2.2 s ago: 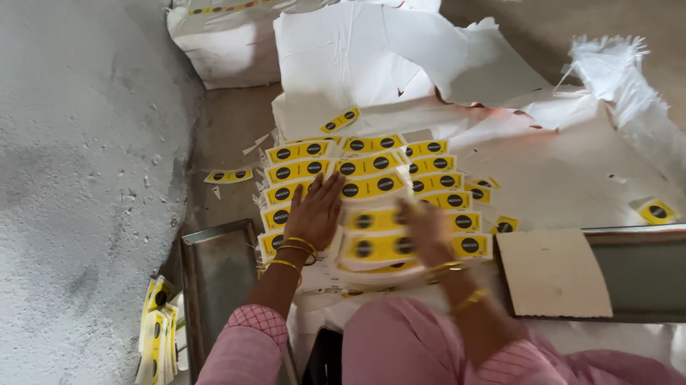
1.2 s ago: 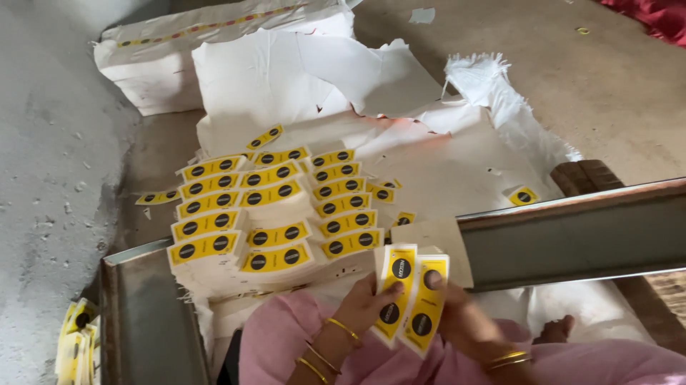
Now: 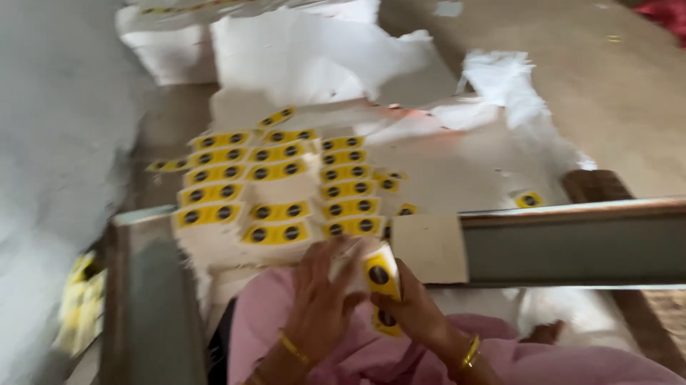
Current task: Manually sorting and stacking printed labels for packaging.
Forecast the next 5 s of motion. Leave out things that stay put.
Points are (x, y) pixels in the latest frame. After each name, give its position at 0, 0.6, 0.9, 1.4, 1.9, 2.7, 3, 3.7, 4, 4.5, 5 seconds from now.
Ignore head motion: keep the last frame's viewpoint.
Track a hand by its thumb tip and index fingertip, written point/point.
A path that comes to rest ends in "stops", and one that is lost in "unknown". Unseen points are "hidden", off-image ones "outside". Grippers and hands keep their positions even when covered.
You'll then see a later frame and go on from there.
bundle of yellow printed labels: (383, 287) (251, 327) (253, 327) (247, 328) (292, 323) (346, 237) (489, 226) (481, 239) stops
left hand: (366, 295)/(357, 242) (193, 355)/(200, 323) (218, 364)/(218, 325) (214, 326)/(187, 290) (263, 302)/(255, 275) (282, 296)/(256, 243) (336, 292)/(320, 238) (494, 277)/(474, 225) (492, 280)/(478, 226) (476, 279)/(491, 243) (488, 273)/(484, 228)
right hand: (375, 293)/(374, 264) (276, 343)/(262, 302) (274, 341)/(260, 305) (264, 343)/(248, 305) (307, 288)/(286, 278) (359, 265)/(371, 240) (486, 228)/(504, 222) (482, 222)/(480, 216) (477, 225)/(474, 219) (477, 228)/(475, 217) (477, 237)/(473, 214)

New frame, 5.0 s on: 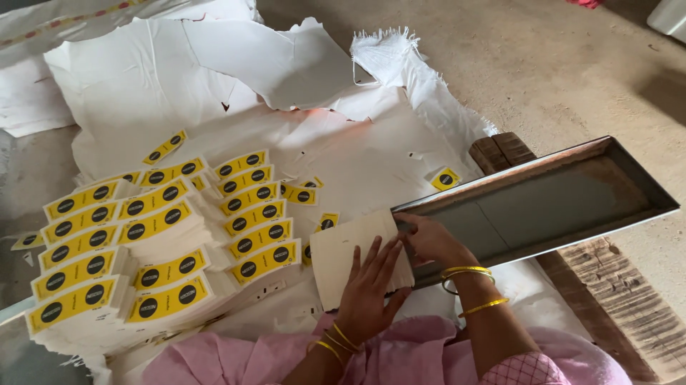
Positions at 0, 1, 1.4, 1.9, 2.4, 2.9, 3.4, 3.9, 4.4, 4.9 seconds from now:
bundle of yellow printed labels: (154, 212) (154, 212) (154, 212) (154, 205) (167, 197) (185, 196) (166, 186) (267, 161) (322, 314) (327, 292)
left hand: (410, 290)/(397, 242) (397, 274)/(385, 236) (204, 217)/(166, 198) (162, 203)/(156, 216) (100, 211)/(95, 195) (138, 212)/(131, 190) (128, 210)/(118, 188) (126, 218)/(120, 196) (301, 350)/(303, 335) (321, 305)/(300, 284)
right hand: (403, 242)/(397, 215) (404, 261)/(401, 216) (409, 232)/(414, 200) (330, 237)/(331, 215) (190, 181)/(188, 180) (177, 164)/(208, 174) (114, 170)/(137, 160) (258, 132)/(268, 141) (314, 298)/(315, 292) (329, 298)/(334, 291)

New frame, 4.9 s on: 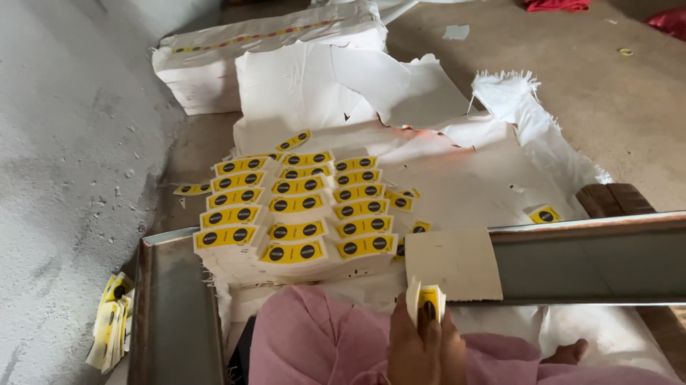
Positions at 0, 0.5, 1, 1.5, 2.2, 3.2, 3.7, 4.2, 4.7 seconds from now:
bundle of yellow printed labels: (427, 307) (413, 316) (410, 309) (415, 301) (405, 311) (261, 366) (257, 370) (307, 367) (287, 358)
left hand: (430, 316)/(410, 290) (397, 308)/(389, 296) (387, 293)/(387, 285) (397, 306)/(385, 289) (399, 316)/(383, 296) outside/(248, 348) (242, 357)/(233, 317) (281, 328)/(274, 308) (271, 347)/(270, 325)
right hand: (424, 315)/(427, 310) (421, 300)/(419, 304) (422, 295)/(417, 295) (426, 298)/(430, 296) (406, 318)/(403, 311) (292, 379)/(277, 339) (284, 381)/(274, 344) (348, 314)/(316, 302) (298, 376)/(296, 339)

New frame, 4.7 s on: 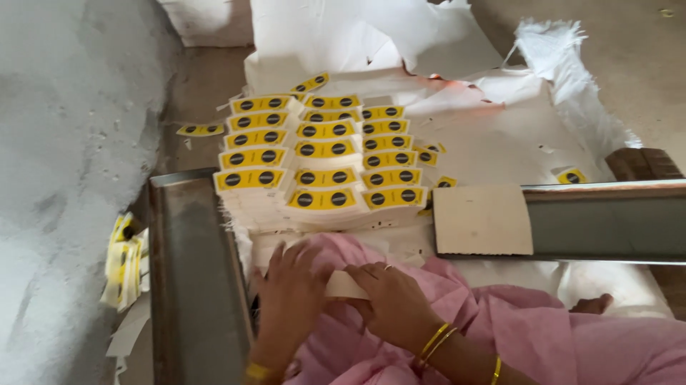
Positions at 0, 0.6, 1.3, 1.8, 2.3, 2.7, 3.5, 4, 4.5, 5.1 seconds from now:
bundle of yellow printed labels: (343, 284) (498, 185) (557, 216) (551, 217) hidden hidden hidden hidden hidden hidden
bundle of yellow printed labels: (325, 139) (325, 139) (325, 139) (325, 139) (325, 139) (330, 131) (342, 141) (329, 125) outside (489, 263)
left hand: (322, 276)/(319, 256) (381, 231)/(380, 196) (563, 248)/(552, 203) (552, 235)/(548, 195) (381, 144)/(360, 119) (342, 133)/(327, 124) (292, 136)/(283, 122) (288, 134)/(280, 119) (289, 136)/(281, 120) (472, 241)/(470, 233)
right hand: (352, 301)/(348, 269) (502, 208)/(514, 189) (547, 198)/(543, 191) (538, 208)/(538, 187) (559, 192)/(563, 179) (522, 188)/(522, 175) (341, 117)/(373, 117) (325, 100)/(336, 93) (407, 88)/(413, 76) (492, 228)/(493, 219)

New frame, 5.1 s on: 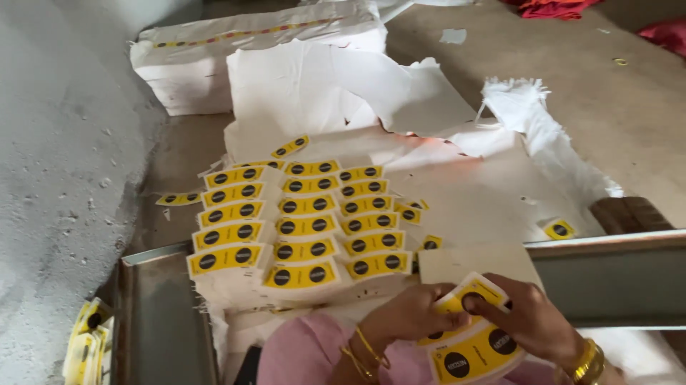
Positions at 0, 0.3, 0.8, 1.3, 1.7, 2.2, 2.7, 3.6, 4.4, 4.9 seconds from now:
bundle of yellow printed labels: (472, 337) (456, 281) (444, 266) (446, 265) (443, 264) (450, 273) outside outside outside outside
left hand: (451, 315)/(448, 303) (447, 276)/(444, 274) (425, 267)/(427, 260) (425, 267)/(423, 261) (415, 267)/(416, 253) (441, 280)/(435, 265) outside/(346, 356) outside (307, 359)/(302, 332) (316, 352)/(307, 331)
right hand: (469, 300)/(470, 287) (495, 276)/(473, 275) (458, 262)/(448, 264) (462, 261)/(453, 268) (465, 259)/(463, 262) (471, 267)/(455, 262) outside/(343, 369) outside/(311, 373) outside/(315, 374) (414, 334)/(361, 325)

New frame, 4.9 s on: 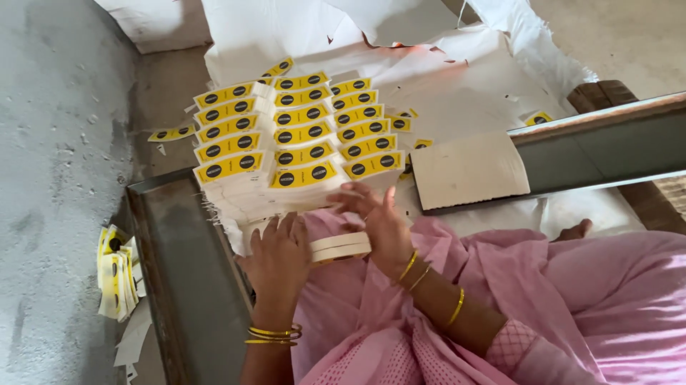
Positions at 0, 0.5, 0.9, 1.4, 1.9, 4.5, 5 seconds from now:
bundle of yellow printed labels: (340, 247) (319, 251) (303, 249) (540, 124) (528, 152) hidden hidden
left hand: (300, 225)/(292, 215) (293, 232)/(286, 216) (284, 259)/(287, 234) (400, 179)/(398, 156) (532, 170)/(515, 124) unknown
right hand: (381, 194)/(336, 196) (335, 263)/(323, 239) (324, 258)/(320, 239) (534, 128)/(546, 118) (521, 138)/(516, 143) (568, 377)/(549, 348) (519, 240)/(496, 221)

